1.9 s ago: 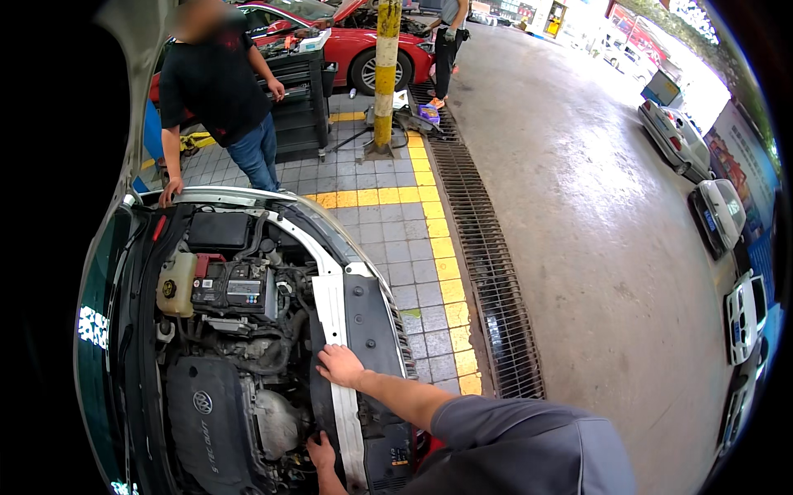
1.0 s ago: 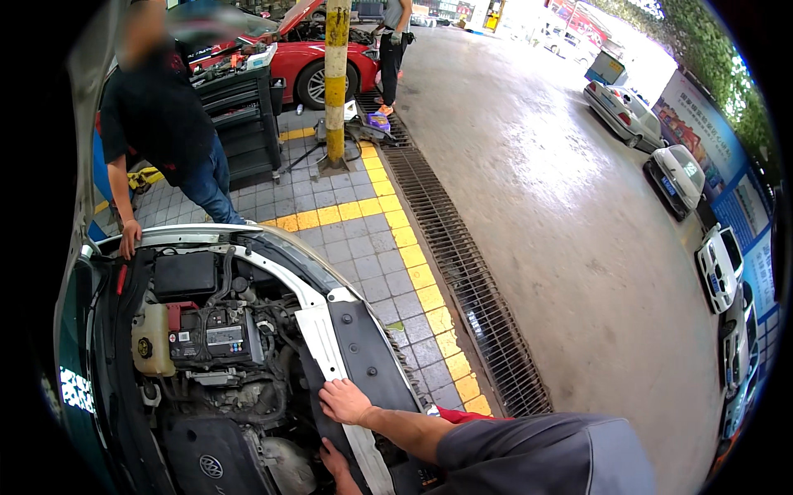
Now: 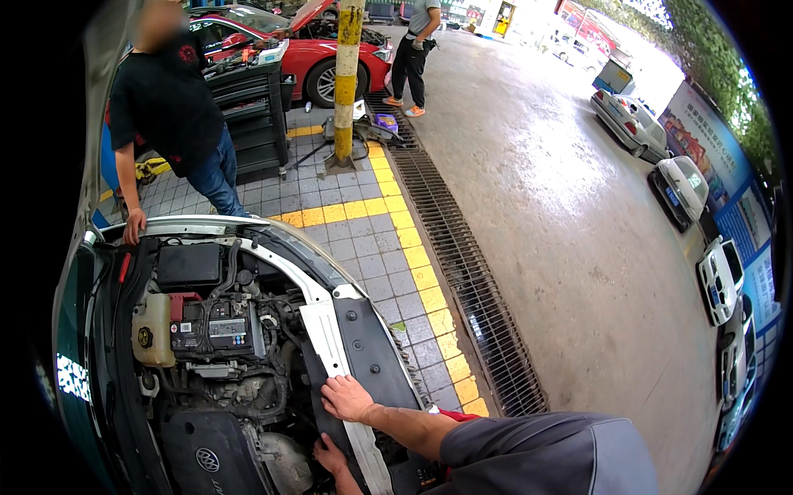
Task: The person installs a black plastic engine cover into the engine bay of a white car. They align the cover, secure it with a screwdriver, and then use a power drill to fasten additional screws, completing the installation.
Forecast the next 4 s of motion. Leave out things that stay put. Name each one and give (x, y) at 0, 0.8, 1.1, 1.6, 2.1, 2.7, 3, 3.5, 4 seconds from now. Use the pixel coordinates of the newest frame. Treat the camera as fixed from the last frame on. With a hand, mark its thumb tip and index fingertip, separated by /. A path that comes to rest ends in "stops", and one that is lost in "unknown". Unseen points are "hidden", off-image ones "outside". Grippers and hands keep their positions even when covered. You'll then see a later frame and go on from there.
left hand: (322, 433)/(321, 439) (321, 424)/(329, 435) (319, 424)/(332, 438) stops

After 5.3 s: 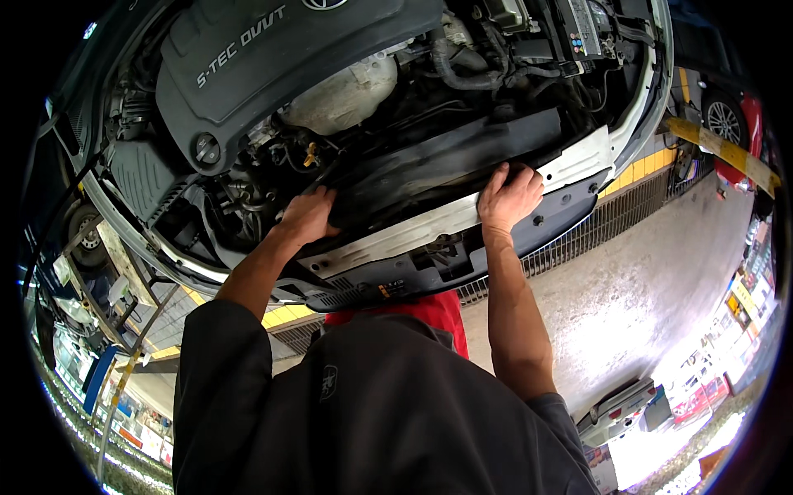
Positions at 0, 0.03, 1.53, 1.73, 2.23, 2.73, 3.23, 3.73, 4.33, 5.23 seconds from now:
long black plastic radiator cover: (428, 167) (429, 165) (439, 184) (428, 194) (387, 201) (368, 205) (363, 213) (365, 209) (393, 199) (420, 181)
left hand: (335, 231)/(330, 194) (335, 231)/(330, 195) (304, 219)/(289, 229) (300, 222)/(282, 231) (303, 235)/(285, 246) (317, 247)/(306, 256) (322, 250)/(320, 257) (326, 250)/(319, 260) (320, 247)/(310, 250) (367, 219)/(354, 192)
right hand: (504, 163)/(514, 166) (504, 163)/(514, 166) (501, 168)/(511, 162) (431, 140)/(443, 125) (377, 175)/(400, 160) (370, 179)/(398, 170) (376, 173)/(407, 172) (377, 169)/(410, 168) (375, 180)/(411, 188) (470, 168)/(477, 150)

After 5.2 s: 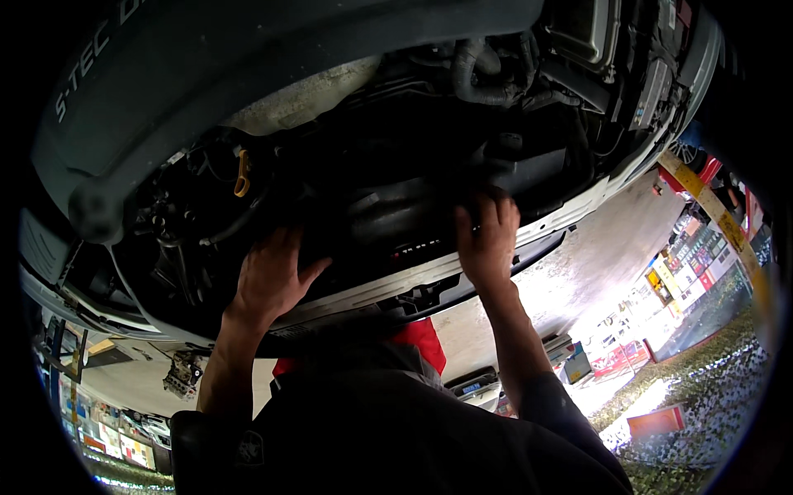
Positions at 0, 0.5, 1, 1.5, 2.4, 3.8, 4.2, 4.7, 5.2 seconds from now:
red-handled screwdriver-like pry tool: hidden hidden hidden hidden (430, 168) (306, 151) hidden hidden hidden
long black plastic radiator cover: (390, 213) (418, 185) (418, 185) (388, 205) (376, 219) (353, 216) (352, 213) stops
left hand: (322, 261)/(302, 222) (354, 238)/(323, 199) (358, 232)/(330, 213) (355, 236)/(335, 239) (362, 233)/(337, 225) (367, 231)/(340, 227) stops
right hand: (459, 209)/(473, 188) (466, 209)/(481, 203) (493, 207)/(502, 197) unknown

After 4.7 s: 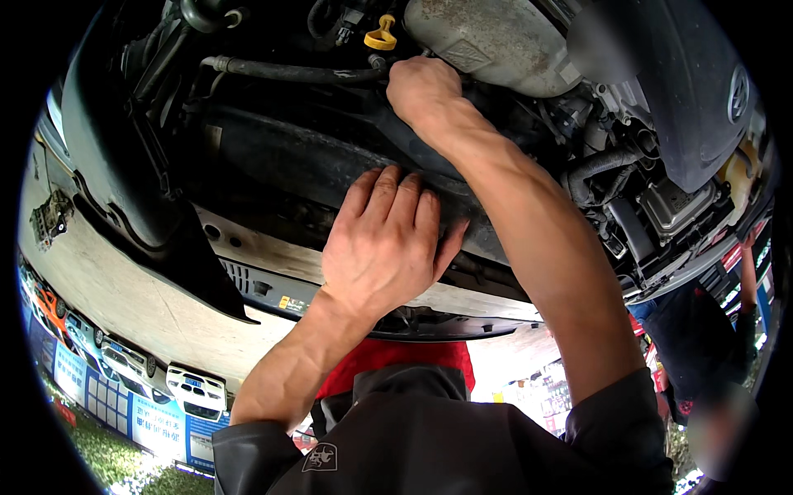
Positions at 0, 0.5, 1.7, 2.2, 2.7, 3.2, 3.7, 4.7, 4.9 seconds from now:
red-handled screwdriver-like pry tool: hidden hidden hidden hidden hidden hidden (513, 150) (567, 259) (569, 259)
long black plastic radiator cover: (390, 181) (392, 183) (387, 183) (392, 185) (392, 187) (399, 192) (448, 213) (461, 235) (467, 238)
left hand: (452, 218)/(423, 195) (450, 218)/(423, 197) (448, 218)/(422, 199) (446, 218)/(421, 200) (443, 218)/(421, 204) (440, 219)/(424, 197) (446, 207)/(442, 172) (517, 229)/(491, 211) (515, 229)/(487, 212)
right hand: (403, 84)/(405, 86) (403, 99)/(409, 98) (408, 94)/(418, 87) (408, 98)/(412, 93) (404, 102)/(406, 102) (404, 96)/(409, 95) (495, 161)/(500, 147) (556, 284)/(562, 262) (559, 288)/(564, 267)

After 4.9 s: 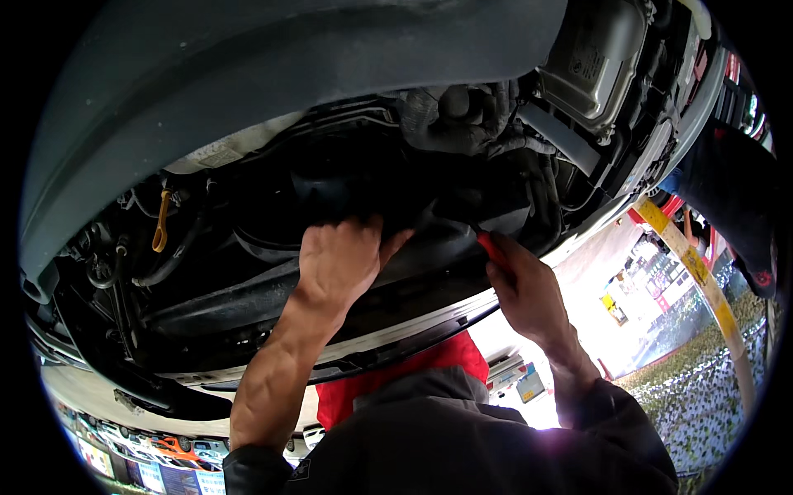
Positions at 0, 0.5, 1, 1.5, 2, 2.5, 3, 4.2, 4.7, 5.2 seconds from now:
red-handled screwdriver-like pry tool: (480, 235) (466, 231) (314, 157) (269, 167) (257, 172) (246, 176) hidden hidden hidden hidden
long black plastic radiator cover: (365, 271) (345, 277) (292, 287) (286, 284) (283, 286) (278, 280) (282, 272) (288, 260) stops
left hand: (405, 235)/(368, 237) (404, 240)/(370, 237) (387, 240)/(344, 237) (391, 232)/(355, 237) (388, 231)/(361, 221) (386, 222)/(372, 196) (385, 215)/(374, 196) (387, 199)/(381, 179) stops
right hand: (493, 267)/(494, 236) (478, 257)/(477, 224) (314, 169)/(320, 147) (272, 174)/(278, 158) (249, 176)/(247, 169) (260, 175)/(254, 166) (245, 186)/(252, 173) (245, 183)/(251, 193) (253, 171)/(258, 184) (260, 174)/(267, 166)

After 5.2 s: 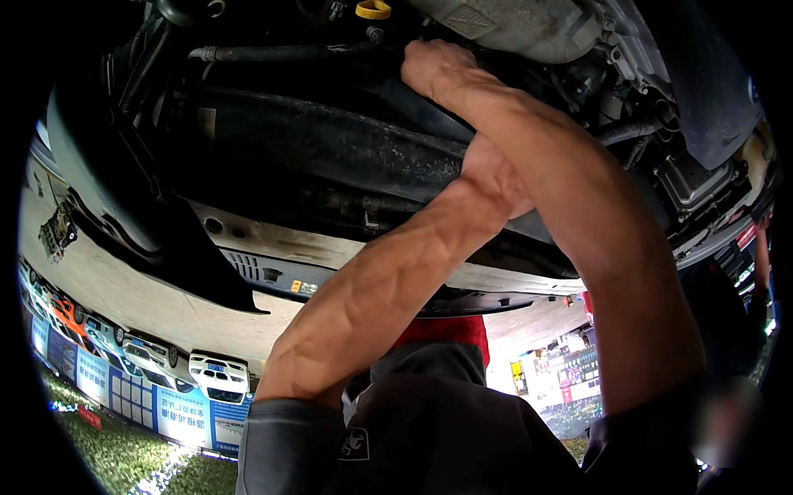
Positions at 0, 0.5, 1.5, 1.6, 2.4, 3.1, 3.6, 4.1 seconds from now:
long black plastic radiator cover: (390, 153) (391, 158) (392, 160) (392, 160) (391, 169) stops
left hand: (546, 163)/(547, 146) (540, 169)/(545, 151) (542, 170)/(545, 152) (541, 172)/(545, 153) (538, 168)/(540, 146) (542, 173)/(541, 161) (542, 166)/(542, 152) (542, 167)/(545, 149)
right hand: (416, 64)/(416, 63) (412, 65)/(411, 66) (416, 68)/(415, 70) (417, 69)/(415, 70) (405, 67)/(404, 79) (409, 55)/(406, 68) (400, 64)/(404, 75) (408, 68)/(413, 67)

